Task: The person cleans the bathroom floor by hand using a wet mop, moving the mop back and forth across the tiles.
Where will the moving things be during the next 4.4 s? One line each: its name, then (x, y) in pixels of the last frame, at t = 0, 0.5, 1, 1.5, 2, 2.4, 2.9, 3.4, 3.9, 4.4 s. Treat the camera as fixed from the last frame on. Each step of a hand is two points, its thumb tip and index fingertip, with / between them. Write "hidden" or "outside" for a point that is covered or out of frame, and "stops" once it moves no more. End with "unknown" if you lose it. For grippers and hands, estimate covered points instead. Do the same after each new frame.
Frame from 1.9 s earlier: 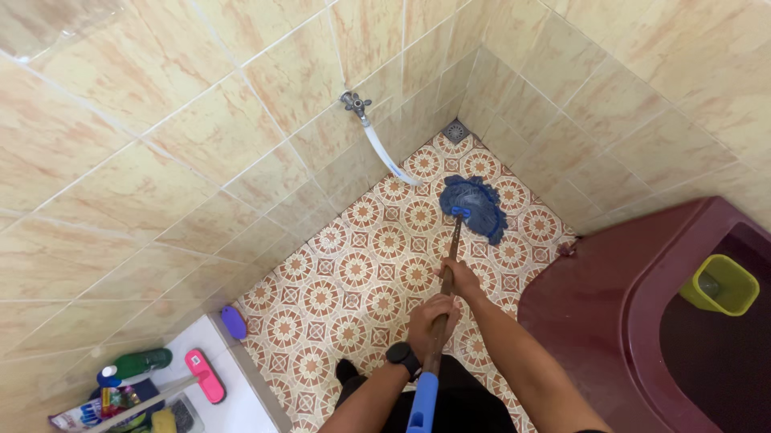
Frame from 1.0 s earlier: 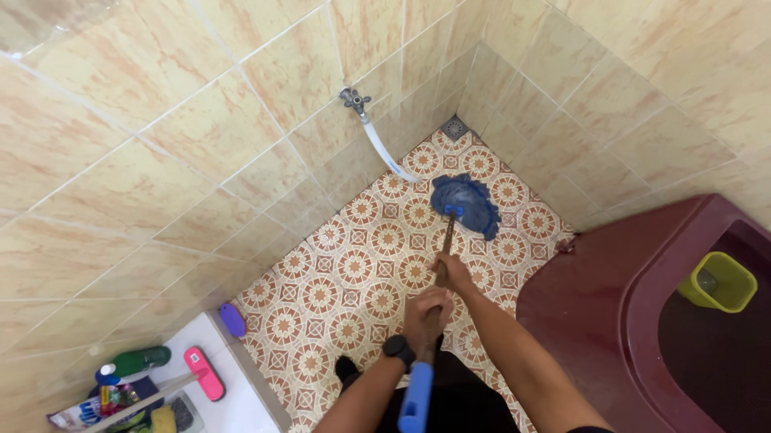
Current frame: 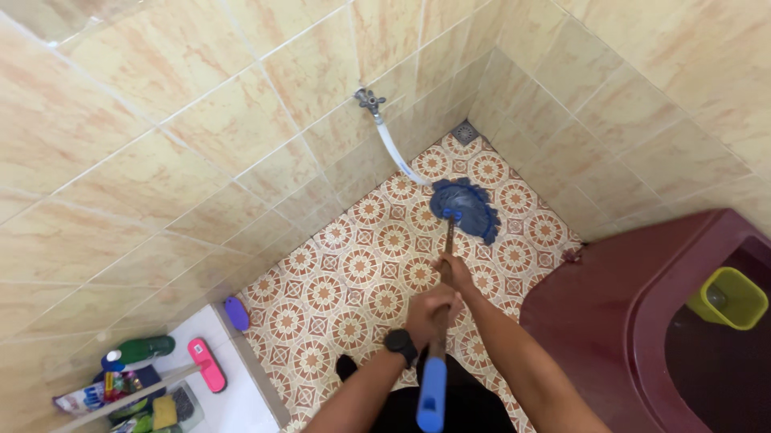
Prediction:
blue string mop with wooden handle: (448, 248) (429, 243) (422, 254) (386, 255) (386, 257) (395, 232) (421, 206) (439, 203) (425, 211) (434, 207)
left hand: (461, 297)/(459, 305) (434, 281)/(434, 282) (421, 316)/(421, 319) (362, 296)/(359, 298) (375, 312)/(372, 318) (380, 266)/(380, 274) (408, 231)/(403, 241) (442, 243)/(442, 246) (417, 238)/(415, 246) (441, 248)/(440, 253)
right hand: (441, 247)/(436, 257) (413, 258)/(416, 258) (407, 268)/(416, 274) (374, 269)/(376, 270) (374, 270)/(379, 273) (381, 256)/(385, 247) (407, 231)/(409, 228) (423, 226)/(428, 224) (405, 235)/(412, 236) (422, 229)/(428, 228)

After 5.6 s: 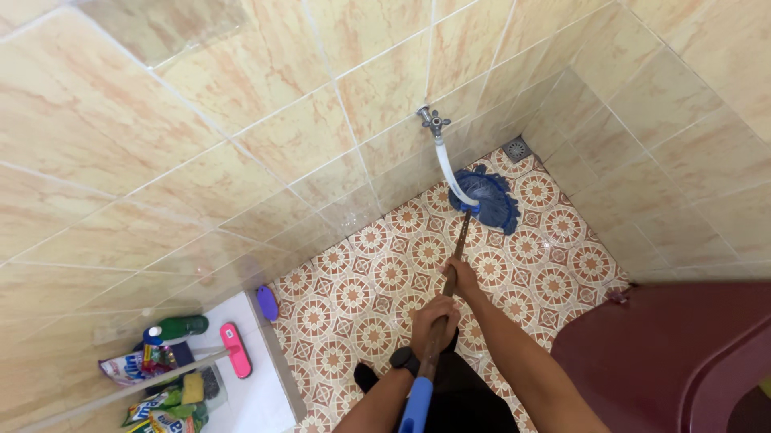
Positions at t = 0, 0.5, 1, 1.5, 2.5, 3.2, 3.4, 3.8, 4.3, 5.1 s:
blue string mop with wooden handle: (458, 253) (442, 264) (442, 267) (422, 267) (409, 272) (402, 270) (392, 274) (383, 284) (363, 295) (363, 305)
left hand: (457, 309)/(455, 313) (438, 307)/(433, 312) (440, 331)/(436, 338) (415, 313)/(412, 319) (400, 306)/(399, 312) (395, 328)/(398, 336) (385, 317)/(382, 326) (371, 337)/(373, 350) (349, 353)/(350, 364) (359, 385)/(359, 388)
right hand: (447, 252)/(444, 260) (426, 275)/(425, 279) (424, 287)/(432, 284) (400, 280)/(409, 284) (389, 296)/(393, 285) (385, 287)/(393, 286) (382, 296)/(382, 286) (366, 300)/(372, 296) (350, 319)/(353, 307) (357, 316)/(367, 312)

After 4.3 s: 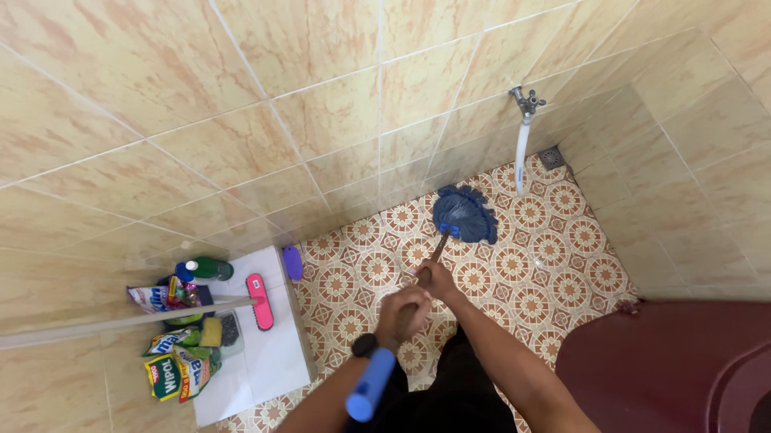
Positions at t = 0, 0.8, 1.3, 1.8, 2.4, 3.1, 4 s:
blue string mop with wooden handle: (436, 255) (436, 263) (443, 267) (445, 274) (414, 277) (393, 283) (381, 284)
left hand: (427, 299)/(426, 310) (442, 324)/(443, 326) (440, 305)/(440, 311) (451, 335)/(450, 338) (403, 312)/(400, 318) (377, 335)/(376, 346) (374, 355)/(370, 366)
right hand: (411, 280)/(415, 270) (416, 279)/(425, 278) (416, 288)/(421, 283) (417, 288)/(426, 291) (384, 288)/(395, 288) (367, 295)/(375, 298) (361, 299)/(369, 298)

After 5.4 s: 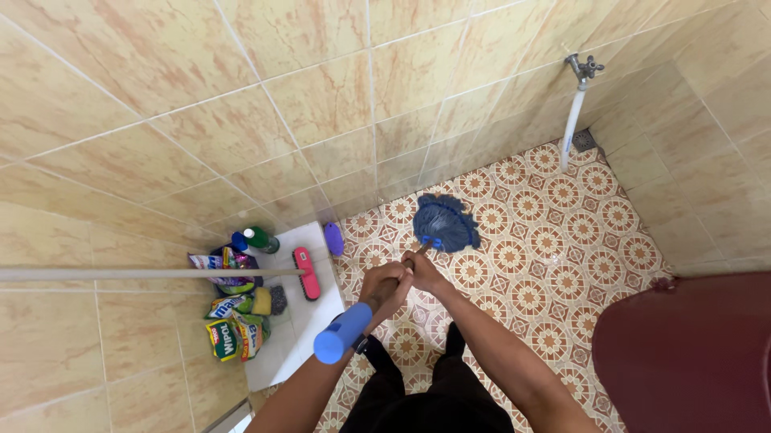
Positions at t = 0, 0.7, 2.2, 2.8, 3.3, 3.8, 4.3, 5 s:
blue string mop with wooden handle: (422, 250) (419, 254) (390, 256) (407, 263) (435, 254) (445, 257) (463, 247) (496, 244)
left hand: (409, 276)/(403, 289) (417, 299)/(414, 309) (378, 285)/(374, 299) (392, 297)/(387, 304) (428, 292)/(424, 301) (430, 292)/(425, 295) (457, 281)/(452, 287) (495, 268)/(486, 274)
right hand: (400, 275)/(402, 266) (395, 270)/(400, 269) (368, 277)/(375, 273) (383, 284)/(389, 278) (410, 272)/(416, 268) (417, 276)/(420, 267) (432, 265)/(440, 258) (459, 260)/(467, 256)

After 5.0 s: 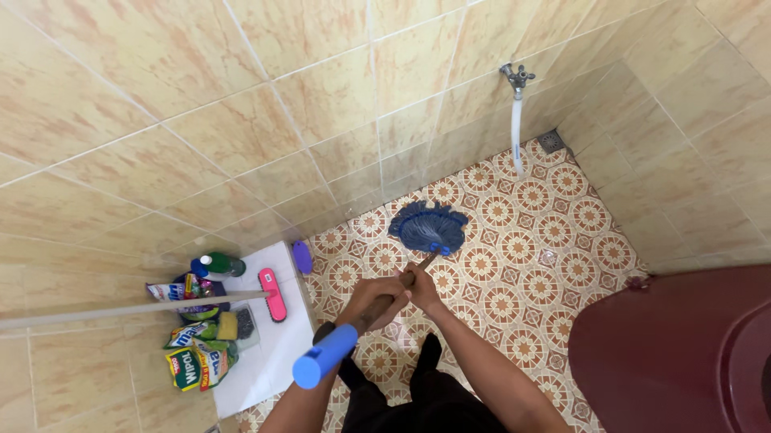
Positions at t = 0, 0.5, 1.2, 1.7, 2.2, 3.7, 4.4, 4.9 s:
blue string mop with wooden handle: (423, 265) (439, 257) (436, 253) (433, 237) (425, 228) (488, 222) (501, 218) (511, 221)
left hand: (407, 295)/(400, 302) (429, 303)/(435, 312) (412, 285)/(408, 287) (415, 290)/(407, 290) (393, 250)/(387, 251) (485, 270)/(479, 271) (505, 238)/(497, 235) (499, 270)/(495, 268)
right hand: (397, 280)/(405, 276) (415, 271)/(420, 271) (406, 261)/(414, 266) (415, 252)/(415, 253) (397, 243)/(404, 239) (462, 235)/(466, 240) (477, 225)/(468, 229) (480, 233)/(488, 241)

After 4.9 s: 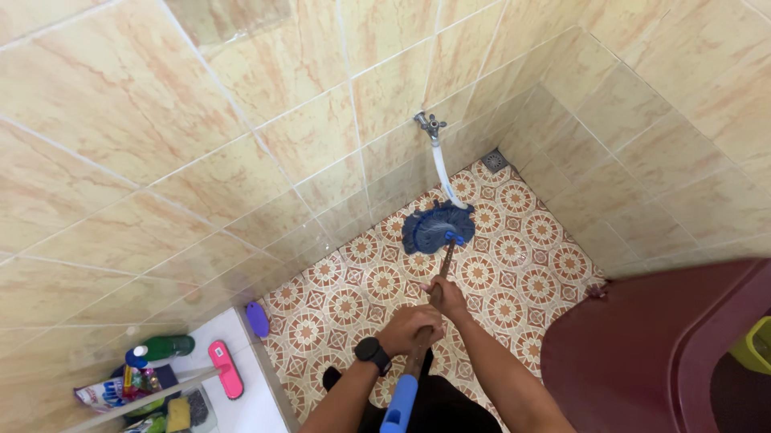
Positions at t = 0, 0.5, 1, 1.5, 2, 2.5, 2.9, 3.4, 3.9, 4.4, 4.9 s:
blue string mop with wooden handle: (443, 271) (434, 271) (439, 253) (449, 250) (462, 252) (461, 251) (476, 258) (476, 255) (470, 242) (479, 240) (473, 249)
left hand: (435, 335)/(430, 335) (423, 312)/(415, 303) (441, 313)/(437, 314) (441, 305)/(439, 302) (457, 307)/(452, 308) (449, 295)/(441, 294) (471, 310)/(466, 314) (476, 314)/(472, 312) (491, 296)/(481, 295) (474, 290)/(471, 288) (466, 294)/(462, 297)
right hand: (420, 282)/(431, 288) (406, 286)/(413, 287) (430, 255)/(420, 265) (428, 268)/(437, 270) (441, 259)/(445, 271) (433, 268)/(442, 271) (456, 264)/(455, 272) (458, 269)/(457, 273) (461, 249)/(459, 253) (460, 256)/(461, 254) (452, 267)/(453, 266)

